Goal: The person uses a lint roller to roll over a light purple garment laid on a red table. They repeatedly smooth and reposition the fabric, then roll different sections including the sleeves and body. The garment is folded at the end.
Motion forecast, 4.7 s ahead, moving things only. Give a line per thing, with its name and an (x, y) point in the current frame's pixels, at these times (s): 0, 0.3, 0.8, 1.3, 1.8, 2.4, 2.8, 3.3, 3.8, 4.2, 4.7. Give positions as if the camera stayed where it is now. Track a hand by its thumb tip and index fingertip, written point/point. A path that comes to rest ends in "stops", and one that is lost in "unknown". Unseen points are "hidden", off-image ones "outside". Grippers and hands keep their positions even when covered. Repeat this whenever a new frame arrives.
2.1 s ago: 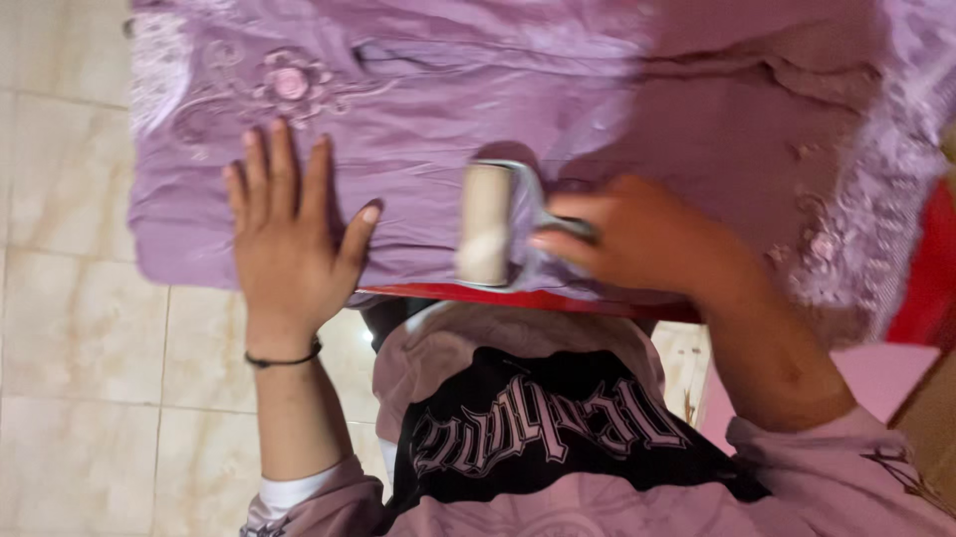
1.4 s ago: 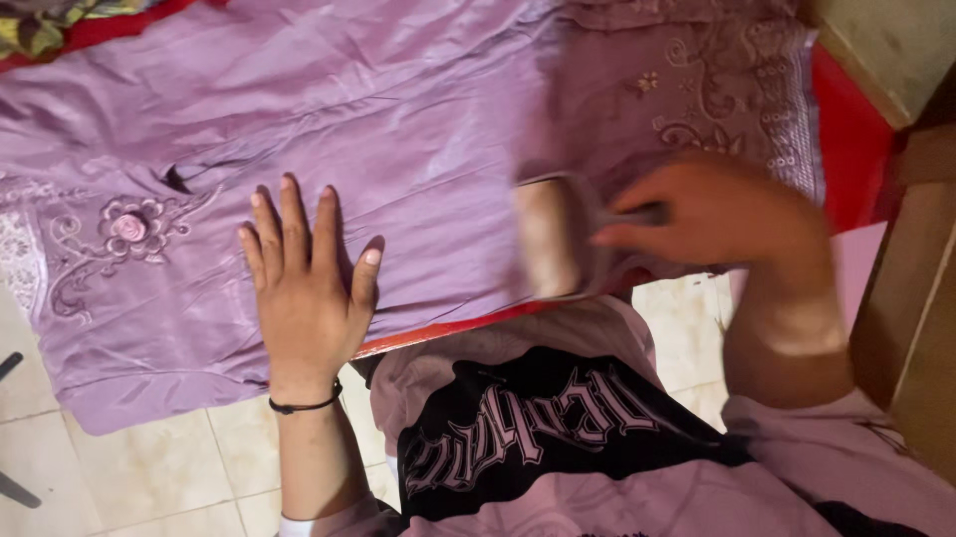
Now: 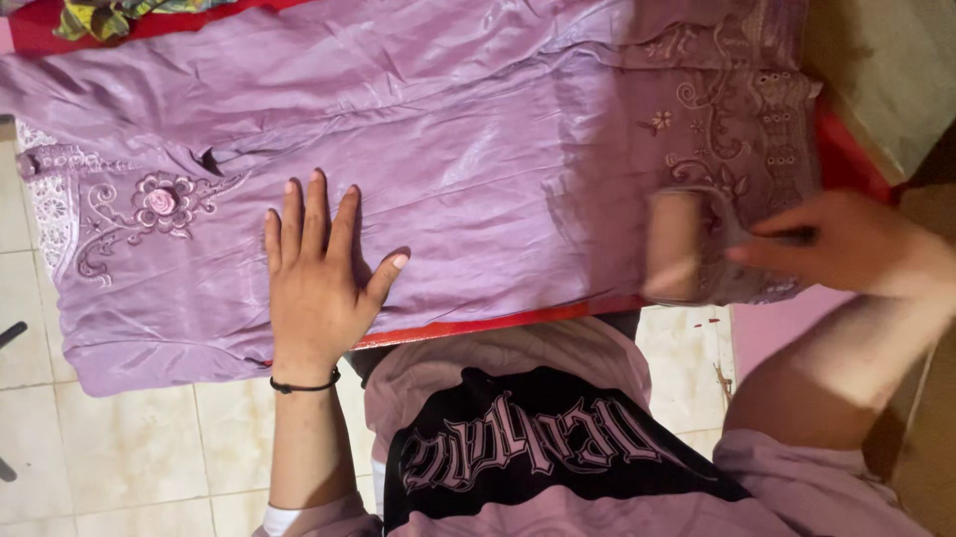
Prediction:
lint roller with grey handle: (680, 246) (535, 231) (578, 182) (694, 204) (714, 164) (733, 146) (759, 132) (684, 153) (685, 190) (700, 197) (699, 213)
left hand: (404, 256)/(349, 192) (401, 254)/(342, 189) (400, 259)/(341, 196) (416, 268)/(358, 203) (541, 242)/(524, 133) (536, 241)/(521, 131) (530, 246)/(520, 134) (603, 238)/(614, 125) (600, 263)/(620, 148) (600, 264)/(626, 143) (604, 267)/(631, 143)
right hand: (726, 259)/(733, 252) (595, 233)/(623, 224) (644, 186)/(662, 183) (776, 223)/(797, 213) (766, 178)/(777, 182) (792, 145)/(808, 130) (822, 135)/(847, 138) (746, 163)/(744, 158) (737, 193)/(731, 173) (771, 212)/(769, 195) (765, 231)/(766, 214)

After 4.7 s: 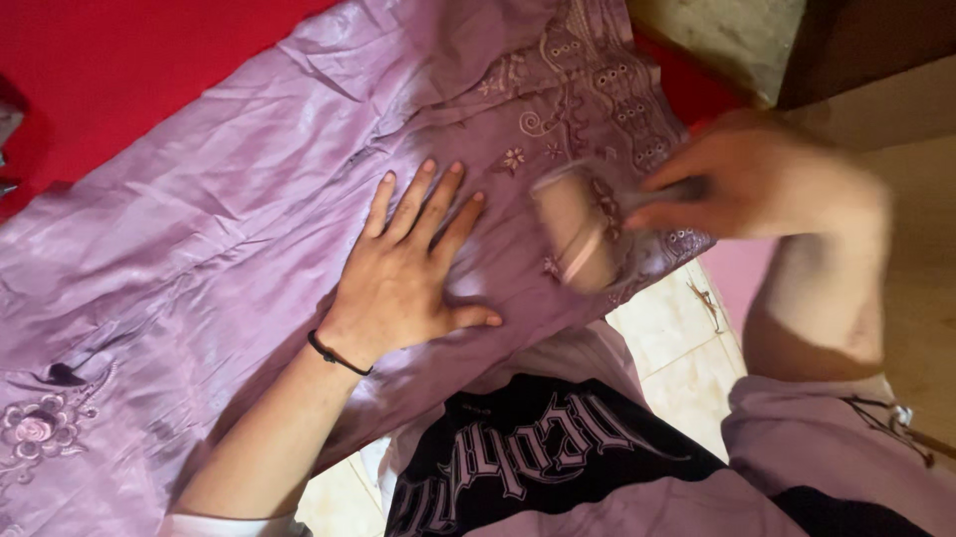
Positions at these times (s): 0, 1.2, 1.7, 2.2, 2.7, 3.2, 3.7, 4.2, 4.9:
lint roller with grey handle: (581, 228) (561, 169) (526, 158) (539, 132) (628, 104) (678, 127) (688, 155) (679, 183) (690, 205)
right hand: (645, 234)/(646, 209) (621, 168)/(630, 144) (584, 153)/(593, 126) (607, 129)/(615, 102) (677, 112)/(700, 84) (732, 122)/(762, 100) (734, 152)/(764, 138) (706, 175)/(729, 165) (734, 208)/(756, 188)

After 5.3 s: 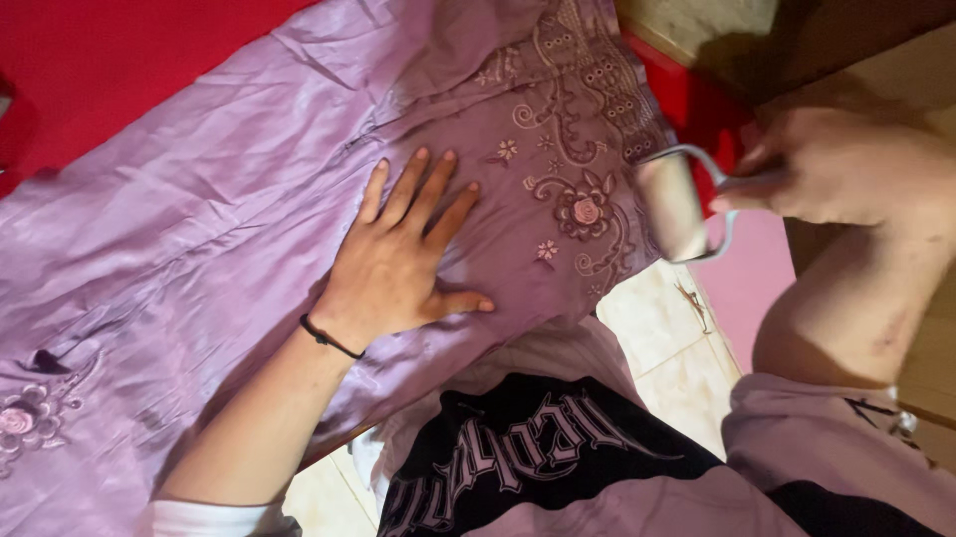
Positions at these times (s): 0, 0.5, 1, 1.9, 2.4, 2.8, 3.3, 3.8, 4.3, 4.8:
lint roller with grey handle: (680, 206) (611, 225) (526, 241) (425, 283) (415, 321) (272, 337) (258, 352) (231, 370) (217, 384) (282, 357)
light purple embroidered garment: (299, 242) (299, 242) (299, 242) (299, 242) (299, 242) (299, 242) (329, 231) (349, 225) (355, 218) (335, 218)
left hand: (489, 310)/(471, 188) (485, 315)/(446, 172) (267, 405)/(181, 305) (132, 511)/outside (96, 531)/outside outside outside outside outside outside
right hand: (710, 206)/(734, 187) (644, 237)/(654, 213) (535, 267)/(540, 230) (363, 358)/(370, 332) (353, 435)/(318, 370) (203, 462)/(168, 414) (152, 520)/(135, 459) outside/(122, 484) (127, 525)/(138, 461) (238, 461)/(240, 411)

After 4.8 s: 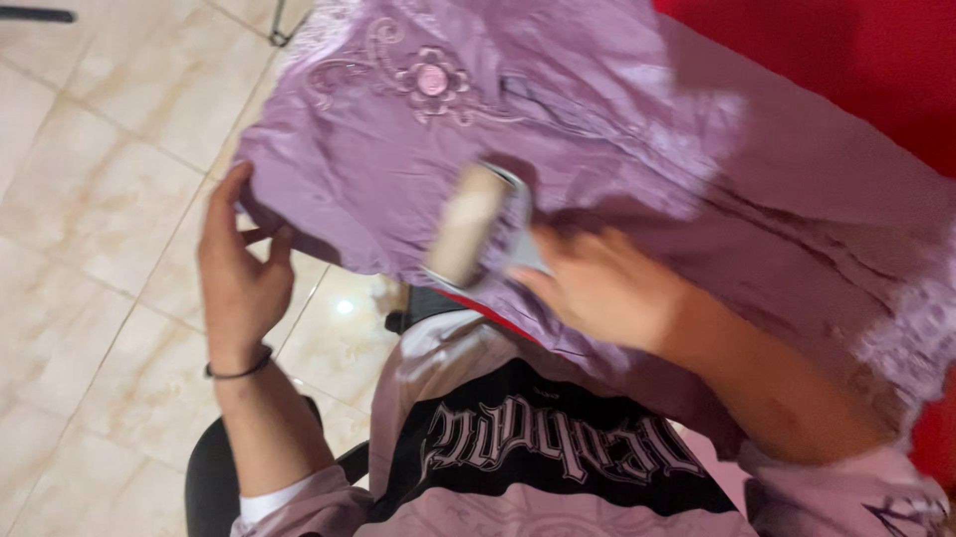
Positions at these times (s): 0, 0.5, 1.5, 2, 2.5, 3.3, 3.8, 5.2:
lint roller with grey handle: (474, 227) (545, 236) outside outside outside stops
light purple embroidered garment: (627, 201) (643, 194) (643, 194) (643, 194) (643, 194) (654, 165) (673, 176) (686, 196)
left hand: (287, 231)/(250, 162) (475, 188)/(456, 125) (762, 166)/(779, 92) outside outside (639, 109)/outside (492, 219)/(482, 138) (523, 162)/(517, 131)
right hand: (531, 284)/(555, 256) (602, 289)/(616, 268) (946, 287)/(933, 259) outside outside (894, 180)/outside (899, 201)/outside (575, 178)/(571, 166)

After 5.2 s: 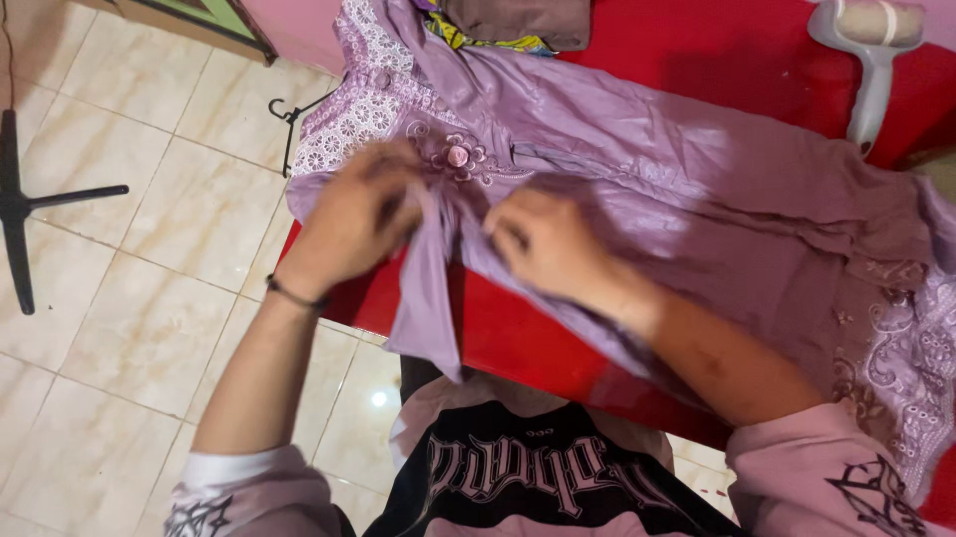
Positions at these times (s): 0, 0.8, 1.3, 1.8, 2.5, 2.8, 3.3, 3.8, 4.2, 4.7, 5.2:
lint roller with grey handle: (875, 30) (875, 30) (875, 30) (875, 30) (875, 30) (875, 30) (875, 30) (875, 30) (875, 30) (875, 30) outside
light purple embroidered garment: (635, 239) (647, 234) (646, 233) (639, 235) (627, 235) (624, 235) (612, 239) (611, 233) (629, 241) stops
left hand: (435, 212)/(428, 189) (437, 212)/(436, 141) (493, 291)/(479, 273) (490, 247)/(472, 226) (475, 286)/(443, 204) (466, 309)/(454, 177) (460, 321)/(453, 176) (487, 331)/(484, 203) (489, 306)/(479, 195) (813, 64)/(825, 31) unknown
right hand: (492, 223)/(486, 214) (605, 156)/(597, 105) (573, 218)/(566, 156) (654, 247)/(685, 192) (716, 220)/(754, 167) (707, 231)/(728, 190) (764, 288)/(760, 252) (740, 258)/(767, 215) (646, 342)/(661, 233) unknown

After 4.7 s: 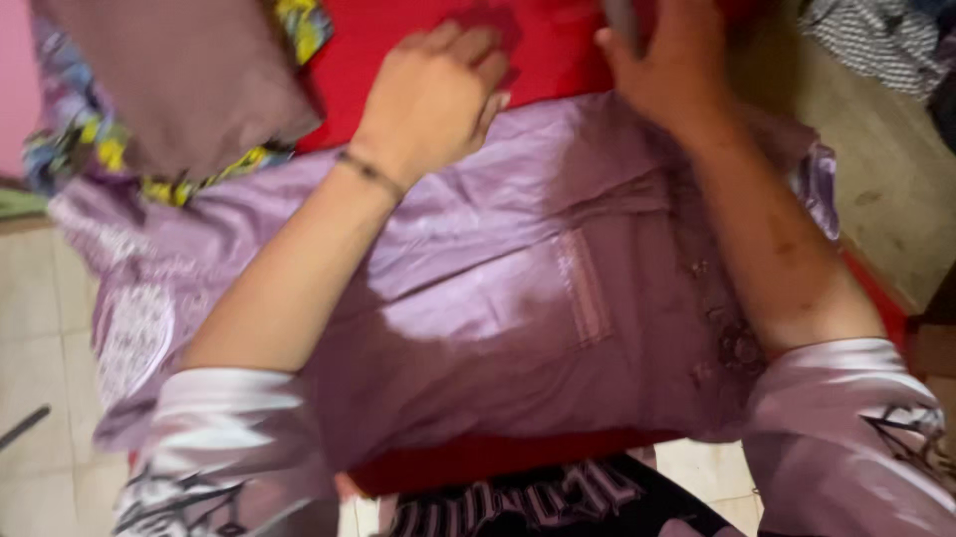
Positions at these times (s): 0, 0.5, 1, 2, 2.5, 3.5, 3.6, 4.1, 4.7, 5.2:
lint roller with grey handle: (621, 15) outside (515, 315) (281, 375) (231, 394) (401, 381) (344, 381) (451, 371) (513, 363) (542, 349)
light purple embroidered garment: (485, 283) (485, 283) (485, 283) (485, 283) (474, 294) (455, 310) stops

